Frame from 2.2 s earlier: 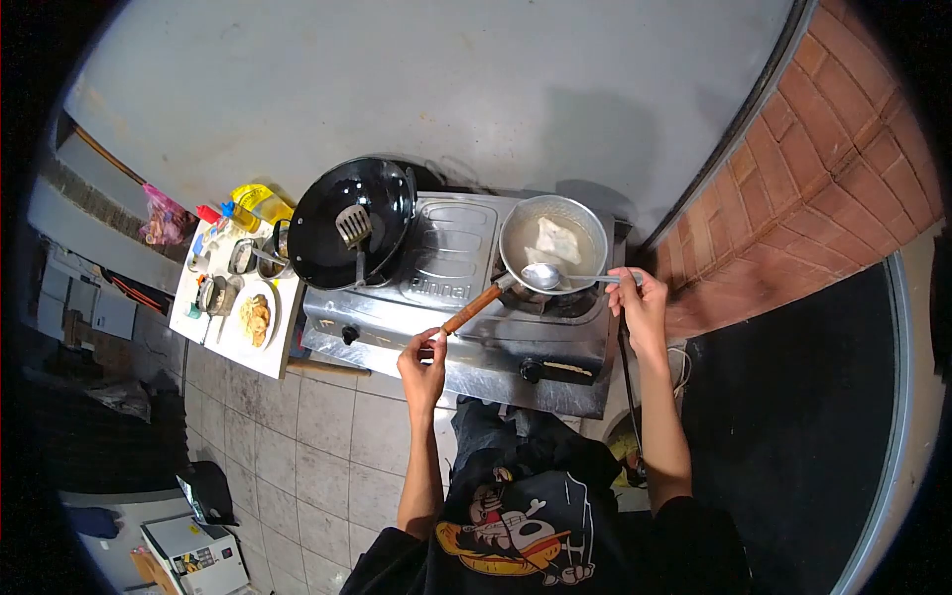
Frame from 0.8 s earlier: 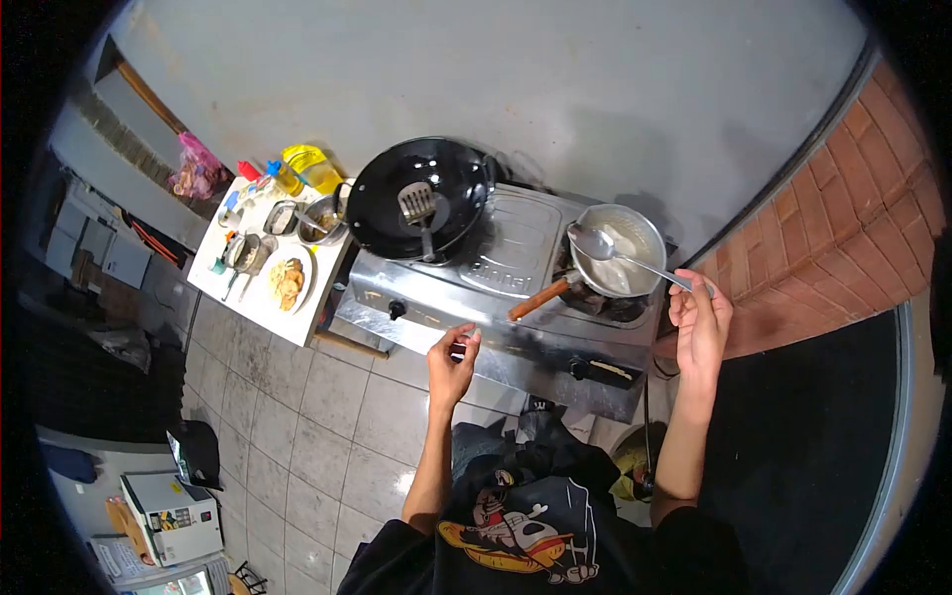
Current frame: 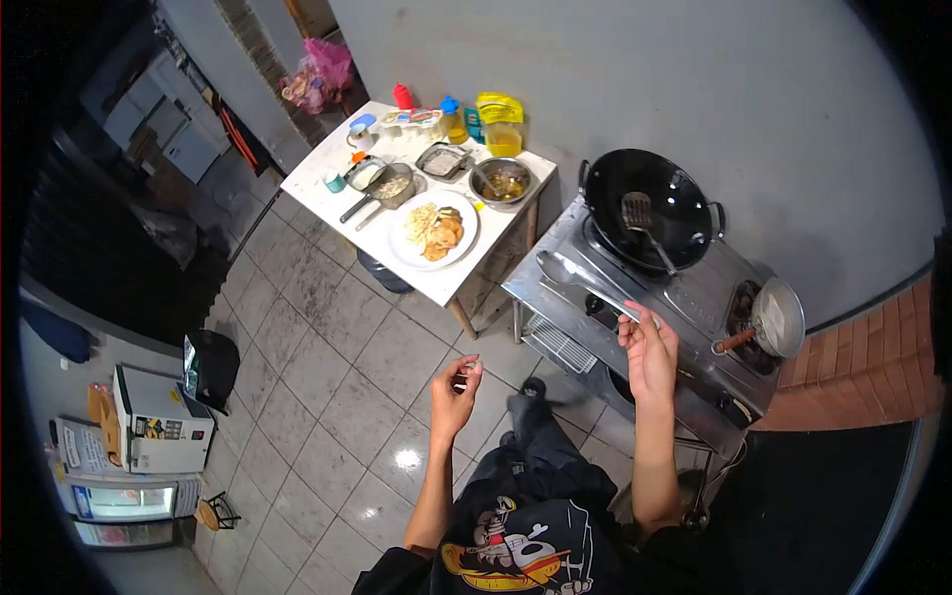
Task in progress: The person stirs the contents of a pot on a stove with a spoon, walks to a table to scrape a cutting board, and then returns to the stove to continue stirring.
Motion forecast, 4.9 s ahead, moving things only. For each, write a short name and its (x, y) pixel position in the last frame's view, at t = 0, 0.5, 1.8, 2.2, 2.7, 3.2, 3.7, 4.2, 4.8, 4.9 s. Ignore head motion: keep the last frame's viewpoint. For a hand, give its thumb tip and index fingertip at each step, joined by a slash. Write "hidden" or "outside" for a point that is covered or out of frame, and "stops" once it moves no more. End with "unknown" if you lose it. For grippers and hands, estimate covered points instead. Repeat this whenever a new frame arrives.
metal spoon: (583, 284) (452, 240) (245, 188) (263, 182) (350, 164) (561, 356) (696, 479) (794, 437) (804, 352) (805, 350)
left hand: (481, 368)/(477, 359) (395, 309)/(395, 304) (232, 263)/(236, 262) (236, 240)/(241, 240) (315, 208)/(323, 209) (481, 322)/(490, 325) (620, 394)/(628, 392) (731, 366)/(735, 360) (727, 328)/(727, 320) (731, 331)/(729, 322)
right hand: (646, 308)/(630, 303) (507, 239)/(494, 243) (253, 208)/(258, 211) (273, 198)/(275, 205) (345, 194)/(339, 206) (517, 402)/(493, 409) (649, 514)/(629, 511) (777, 480)/(757, 479) (817, 372)/(803, 382) (818, 365)/(807, 376)

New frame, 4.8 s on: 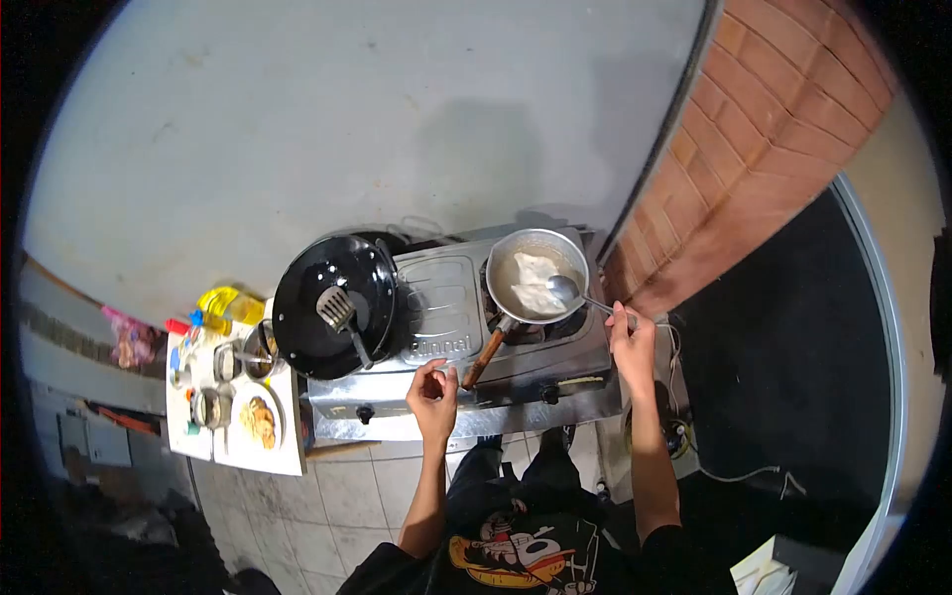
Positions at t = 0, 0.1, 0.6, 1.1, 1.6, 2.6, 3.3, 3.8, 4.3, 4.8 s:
metal spoon: (585, 297) (587, 291) (589, 284) (584, 295) (578, 293) (566, 298) (582, 281) (590, 297) (600, 291) (563, 298)
left hand: (454, 370)/(448, 363) (458, 371)/(450, 363) (461, 377)/(452, 372) (450, 373)/(447, 369) (457, 382)/(454, 379) (461, 382)/(461, 383) stops
right hand: (619, 304)/(613, 325) (618, 292)/(616, 310) (611, 273)/(617, 287) (604, 287)/(606, 306) (603, 287)/(605, 305) (588, 294)/(579, 315) (639, 294)/(614, 310) (641, 318)/(620, 328) (649, 317)/(641, 333) (603, 316)/(596, 332)

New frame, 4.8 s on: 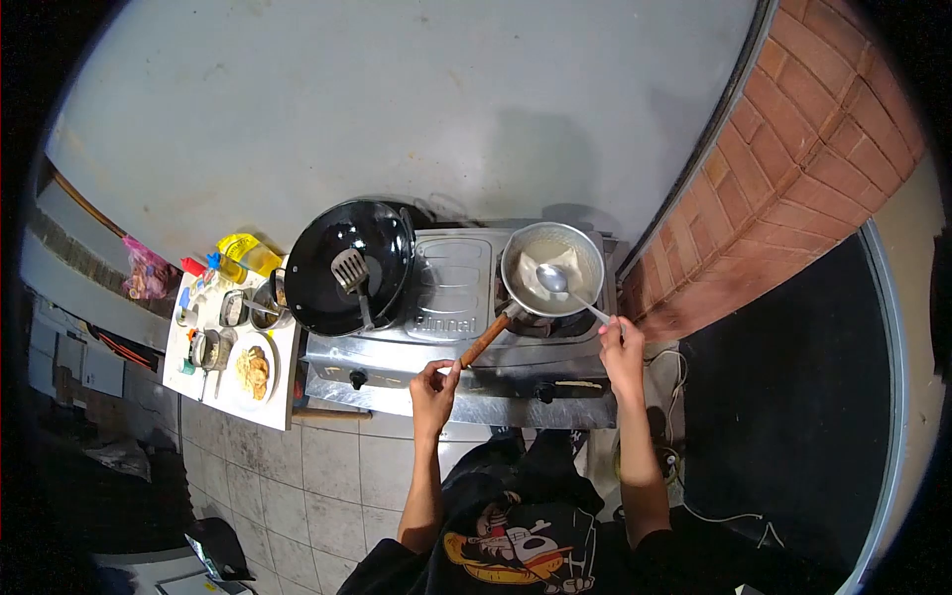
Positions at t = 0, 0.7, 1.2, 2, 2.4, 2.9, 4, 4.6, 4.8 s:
metal spoon: (574, 295) (580, 286) (633, 265) (592, 256) (574, 251) (559, 249) (564, 259) stops
right hand: (611, 319)/(602, 334) (620, 305)/(614, 317) (701, 280)/(689, 296) (635, 245)/(632, 255) (612, 234)/(622, 229) (593, 224)/(602, 221) (601, 233)/(612, 230) (603, 233)/(615, 233) (607, 238)/(620, 238)

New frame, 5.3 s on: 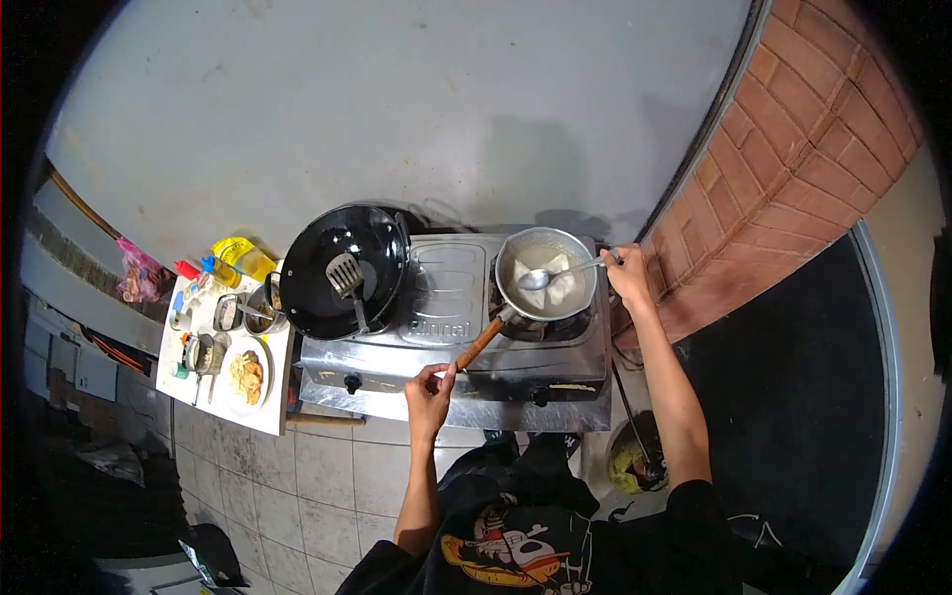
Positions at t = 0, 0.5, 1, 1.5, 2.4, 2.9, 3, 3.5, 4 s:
metal spoon: (562, 272) (603, 246) (594, 276) (582, 282) (586, 279) (585, 287) (593, 286) (588, 283) (584, 283)
right hand: (604, 252)/(611, 258) (649, 236)/(657, 240) (637, 280)/(641, 289) (619, 286)/(624, 293) (626, 285)/(629, 293) (627, 289)/(627, 301) (632, 286)/(631, 299) (624, 293)/(625, 302) (619, 296)/(619, 298)

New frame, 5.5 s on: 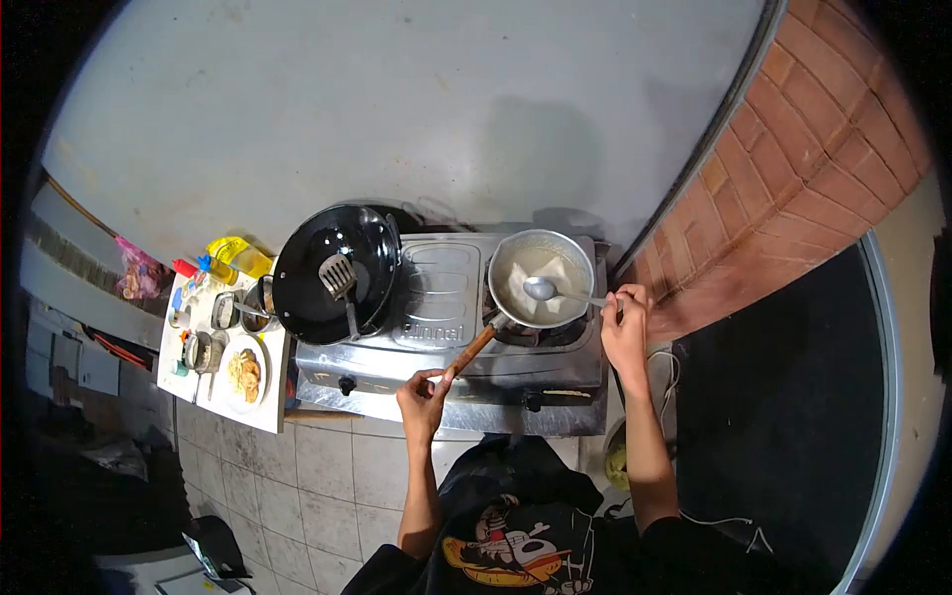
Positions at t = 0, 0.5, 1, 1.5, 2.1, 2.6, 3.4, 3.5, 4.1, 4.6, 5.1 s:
metal spoon: (567, 295) (557, 290) (579, 293) (562, 303) (559, 300) (589, 289) (606, 274) (605, 275) (585, 309) (578, 302) (569, 297)
right hand: (610, 299)/(611, 306) (600, 292)/(601, 295) (622, 299)/(621, 301) (605, 306)/(607, 308) (603, 301)/(604, 302) (637, 297)/(635, 303) (659, 293)/(657, 295) (661, 292)/(655, 298) (621, 310)/(621, 314) (604, 303)/(607, 310) (604, 293)/(606, 302)

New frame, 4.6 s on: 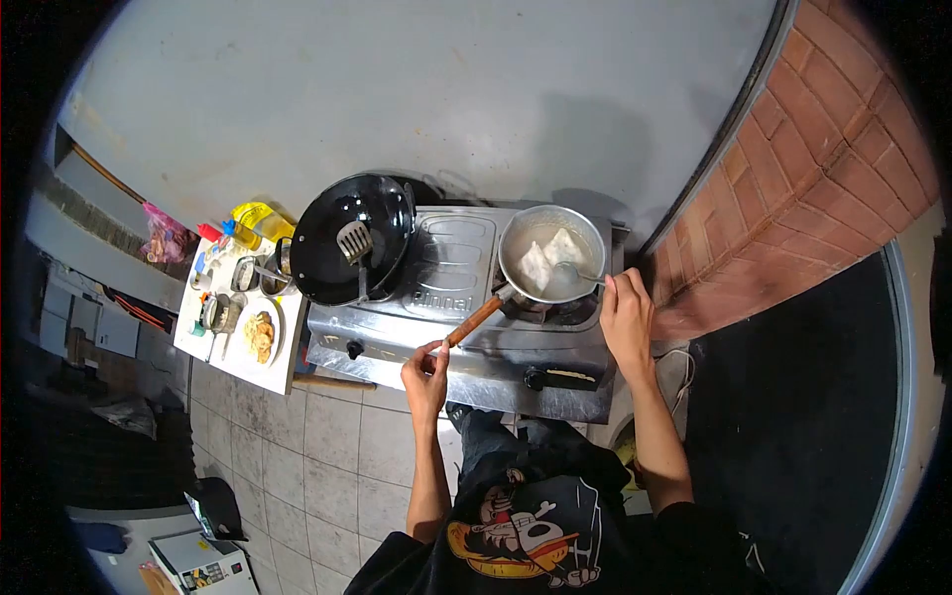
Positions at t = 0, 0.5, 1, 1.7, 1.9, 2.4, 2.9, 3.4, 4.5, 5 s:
metal spoon: (583, 277) (576, 272) (575, 274) (572, 275) (575, 274) (609, 255) (608, 261) (590, 282) (581, 283) (572, 273)
left hand: (447, 345)/(441, 346) (444, 346)/(440, 348) (447, 346)/(442, 348) (447, 344)/(442, 347) (447, 343)/(442, 347) (446, 344)/(442, 347) (446, 349)/(441, 346) (442, 358)/(440, 353) stops
right hand: (610, 279)/(614, 287) (612, 271)/(614, 280) (609, 271)/(612, 282) (602, 275)/(607, 282) (608, 276)/(613, 284) (665, 260)/(657, 274) (672, 272)/(653, 288) (630, 279)/(629, 289) (616, 282)/(617, 292) (605, 273)/(606, 286)

